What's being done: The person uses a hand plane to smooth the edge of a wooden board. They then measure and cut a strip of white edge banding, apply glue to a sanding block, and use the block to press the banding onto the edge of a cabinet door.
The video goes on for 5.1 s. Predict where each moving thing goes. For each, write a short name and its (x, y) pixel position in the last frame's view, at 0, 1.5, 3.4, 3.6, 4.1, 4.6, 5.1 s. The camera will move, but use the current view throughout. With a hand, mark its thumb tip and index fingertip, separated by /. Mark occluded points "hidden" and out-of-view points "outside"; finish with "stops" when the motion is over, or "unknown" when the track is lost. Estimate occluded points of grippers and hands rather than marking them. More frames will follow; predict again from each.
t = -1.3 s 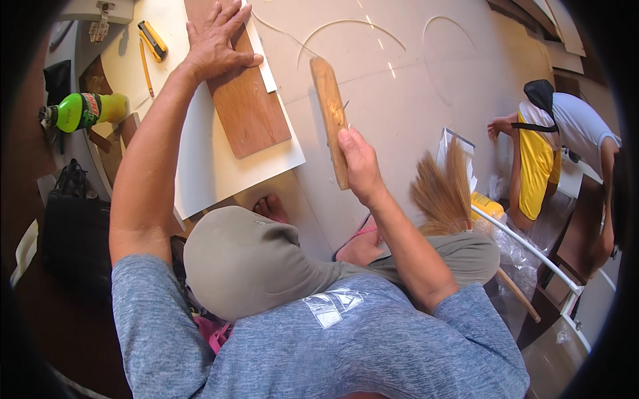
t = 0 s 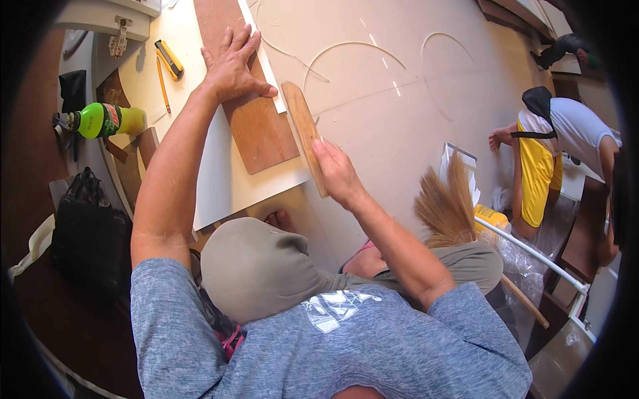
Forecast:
wooden hand plane: (305, 135) (383, 106) hidden hidden hidden hidden hidden
white edge banding strip: (266, 65) (490, 4) hidden hidden outside outside outside
left hand: (269, 96)/(256, 34) outside/(405, 5) unknown
right hand: (318, 143)/(311, 148) (460, 167)/(438, 160) unknown

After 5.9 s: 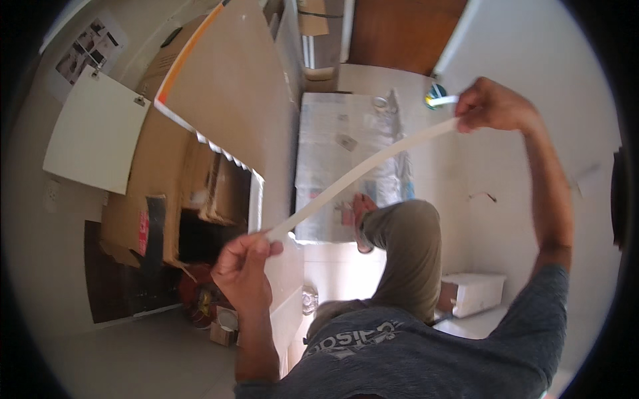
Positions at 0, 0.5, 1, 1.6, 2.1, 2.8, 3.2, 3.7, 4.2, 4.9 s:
white edge banding strip: (359, 170) (345, 40) hidden hidden hidden hidden hidden hidden hidden hidden
left hand: (254, 244)/(255, 244) outside unknown
right hand: (458, 133)/(459, 126) (412, 107)/(409, 120) outside/(231, 19) unknown

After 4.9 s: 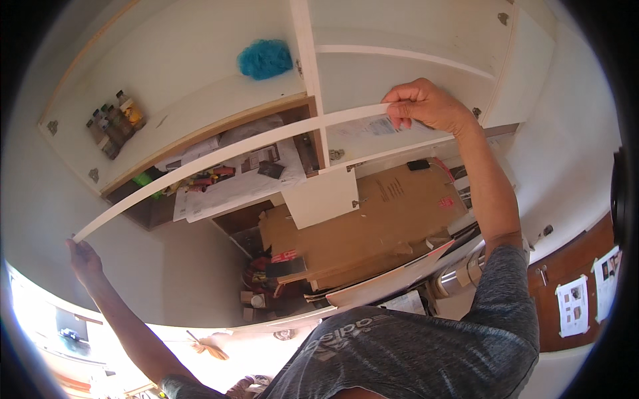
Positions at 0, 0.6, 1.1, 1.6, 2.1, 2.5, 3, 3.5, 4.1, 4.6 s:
white edge banding strip: (235, 150) (258, 164) (281, 189) (283, 252) (279, 246) (277, 248) (274, 248) (273, 265) (279, 286) (271, 247)
dark gray sandpaper piece: (271, 170) (271, 170) (271, 170) (271, 170) (271, 170) (271, 170) (271, 170) (271, 170) (278, 163) (289, 231)
left hand: (69, 243)/(71, 237) (107, 237)/(112, 234) (183, 273)/(189, 272) (232, 252)/(235, 233) (279, 257)/(299, 246) (275, 257)/(299, 254) (275, 260)/(299, 256) (274, 270)/(277, 265) (253, 277)/(253, 278) (267, 245)/(271, 252)
right hand: (386, 112)/(387, 115) (411, 125)/(414, 112) (374, 140)/(371, 114) (287, 228)/(282, 219) (295, 189)/(296, 205) (287, 240)/(276, 231) (284, 244)/(275, 233) (286, 201)/(288, 192) (272, 175)/(277, 171) (302, 226)/(284, 219)

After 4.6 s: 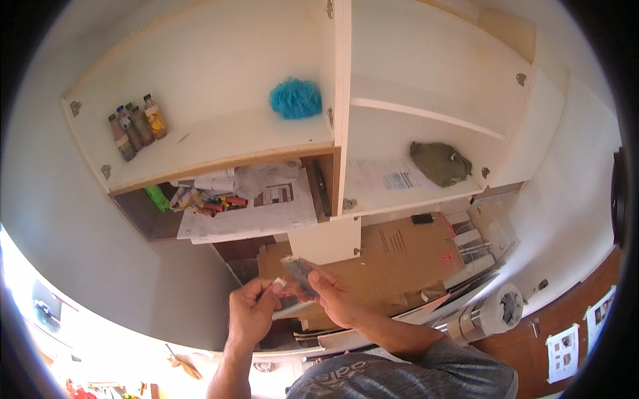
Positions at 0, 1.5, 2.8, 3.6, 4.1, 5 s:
white edge banding strip: (281, 286) (308, 285) (305, 291) (297, 302) (289, 298) (287, 310)
dark gray sandpaper piece: (301, 274) (310, 287) (326, 274) (312, 271) (300, 287) (287, 218)
left hand: (278, 284)/(279, 291) (302, 291)/(305, 295) (298, 296)/(304, 295) (295, 303)/(299, 304) (285, 302)/(292, 300) (271, 309)/(272, 316)
right hand: (314, 271)/(296, 261) (326, 301)/(309, 269) (310, 290)/(313, 273) (301, 296)/(297, 282) (312, 303)/(299, 274) (292, 227)/(291, 208)

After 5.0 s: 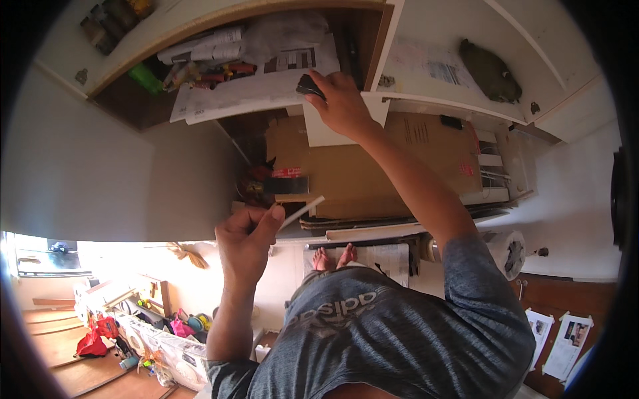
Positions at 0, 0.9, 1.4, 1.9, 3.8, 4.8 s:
white edge banding strip: (300, 212) (224, 87) hidden hidden hidden hidden
dark gray sandpaper piece: (310, 86) (318, 75) stops
left hand: (278, 211)/(279, 219) (175, 141)/(180, 137) unknown
right hand: (314, 99)/(315, 75) (288, 29)/(289, 33) unknown

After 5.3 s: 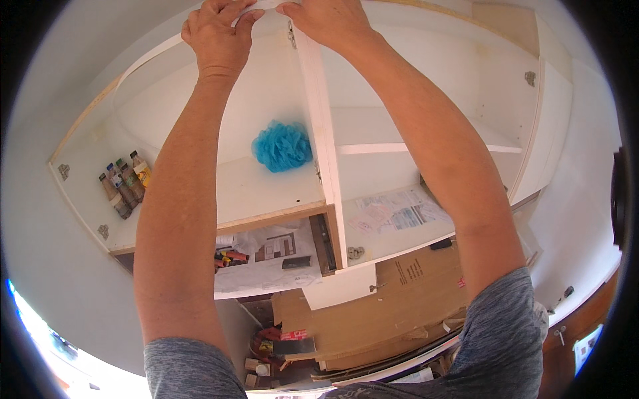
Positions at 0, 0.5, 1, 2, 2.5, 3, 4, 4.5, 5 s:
white edge banding strip: (165, 46) (169, 43) (157, 50) (133, 68) (132, 69) (123, 75) (118, 77) (121, 74) (123, 73)
left hand: (255, 15)/(248, 5) (255, 14)/(248, 5) (259, 12)/(250, 4) (69, 147)/(69, 133) (70, 143)/(67, 122) (64, 154)/(62, 142) (60, 151)/(58, 146) (67, 142)/(60, 144) (57, 158)/(59, 158)
right hand: (288, 7)/outside (303, 9)/outside (270, 4)/(280, 0) (299, 1)/outside (305, 1)/outside outside outside outside outside

